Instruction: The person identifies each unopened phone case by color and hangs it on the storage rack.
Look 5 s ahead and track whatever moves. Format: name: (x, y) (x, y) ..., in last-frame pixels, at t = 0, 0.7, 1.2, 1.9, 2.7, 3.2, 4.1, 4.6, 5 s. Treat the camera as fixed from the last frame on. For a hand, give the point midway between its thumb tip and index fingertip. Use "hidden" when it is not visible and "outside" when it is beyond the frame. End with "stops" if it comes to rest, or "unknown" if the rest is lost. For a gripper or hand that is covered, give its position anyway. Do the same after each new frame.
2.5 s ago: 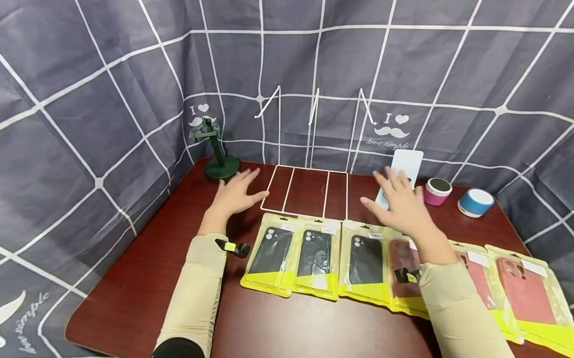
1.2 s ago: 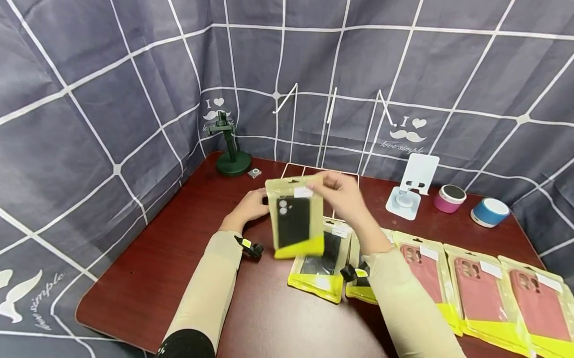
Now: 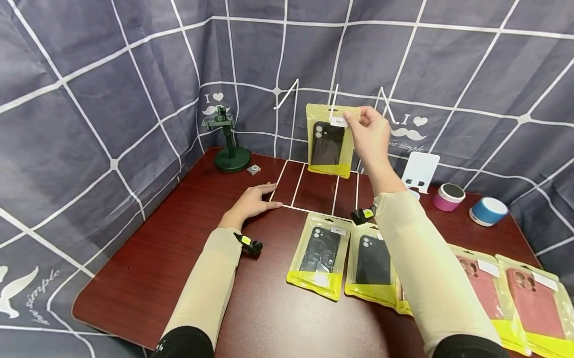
black phone case in yellow package: (329, 142) (327, 127) (334, 128) (334, 128) (334, 128) (334, 128) (334, 128) (334, 128) hidden
black phone case in yellow package: (320, 255) (320, 255) (320, 255) (317, 258) (321, 247) (332, 204) (329, 156) (333, 152) (331, 138)
right hand: (349, 113) (352, 104) (362, 133) (341, 229) (342, 216) (358, 182) (353, 127) (350, 122) (351, 115)

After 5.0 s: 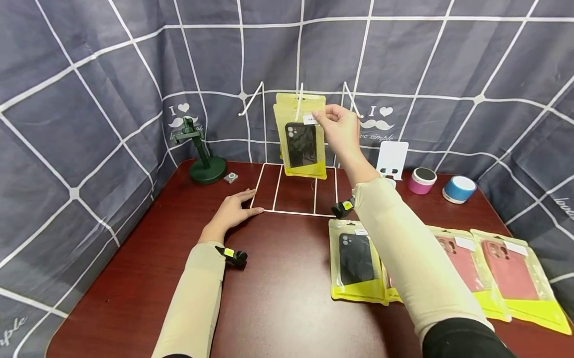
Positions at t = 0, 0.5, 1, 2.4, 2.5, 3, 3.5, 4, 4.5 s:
black phone case in yellow package: (356, 261) (356, 261) (356, 261) (356, 258) (355, 257) (348, 238) (330, 186) (305, 156) (304, 153)
right hand: (318, 113) (319, 109) (327, 128) (365, 222) (364, 220) (363, 197) (347, 159) (320, 120) (315, 117)

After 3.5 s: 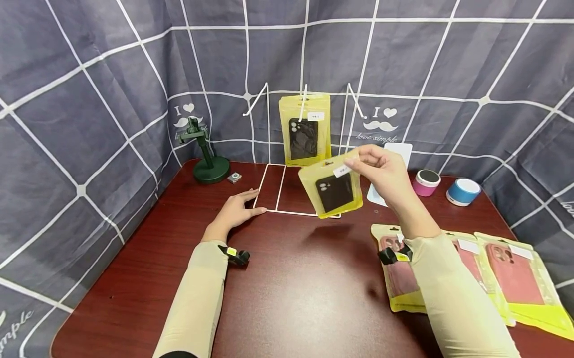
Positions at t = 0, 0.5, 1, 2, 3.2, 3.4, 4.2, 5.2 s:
black phone case in yellow package: (333, 186) (308, 156) (306, 153) (300, 137) stops
pink phone case in yellow package: (401, 268) (401, 268) (401, 268) (401, 268) (401, 268) (401, 268) (415, 271) (398, 224)
right hand: (350, 160) (323, 121) (318, 118) (323, 112) (357, 165) (378, 195) (411, 233) (417, 190)

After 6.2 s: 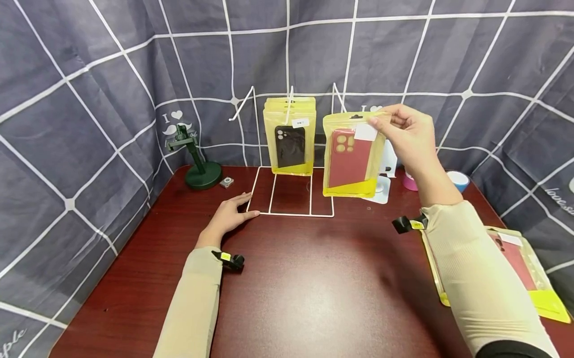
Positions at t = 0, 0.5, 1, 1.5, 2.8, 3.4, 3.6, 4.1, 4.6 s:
pink phone case in yellow package: (352, 156) (347, 153) (345, 141) (341, 135) stops
pink phone case in yellow package: (439, 271) (439, 271) (439, 271) (439, 271) (439, 271) (439, 271) (439, 271) (466, 267) (461, 263)
right hand: (376, 117) (366, 115) (359, 107) (357, 101) (399, 143) (457, 228) (457, 235) (457, 242) (452, 232)

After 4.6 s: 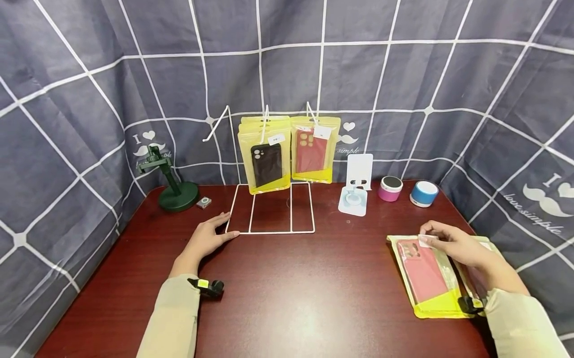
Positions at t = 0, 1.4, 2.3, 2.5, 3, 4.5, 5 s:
pink phone case in yellow package: (427, 275) (372, 198) (328, 170) (326, 167) (321, 161) (314, 153) (314, 153)
right hand: (425, 239) (387, 165) (343, 133) (341, 132) (337, 128) (425, 202) unknown

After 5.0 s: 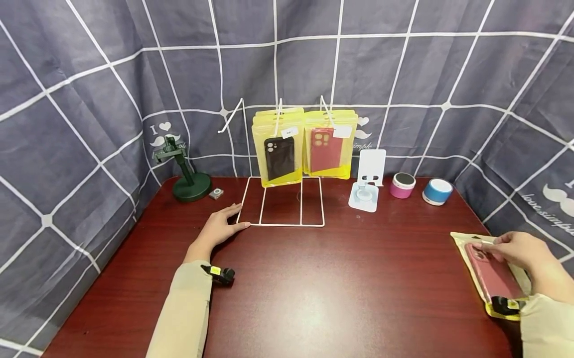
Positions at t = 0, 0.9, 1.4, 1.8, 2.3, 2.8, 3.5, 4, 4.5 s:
pink phone case in yellow package: (489, 275) (475, 277) (466, 265) (458, 254) (444, 236) (412, 202) (336, 168) (338, 165) hidden

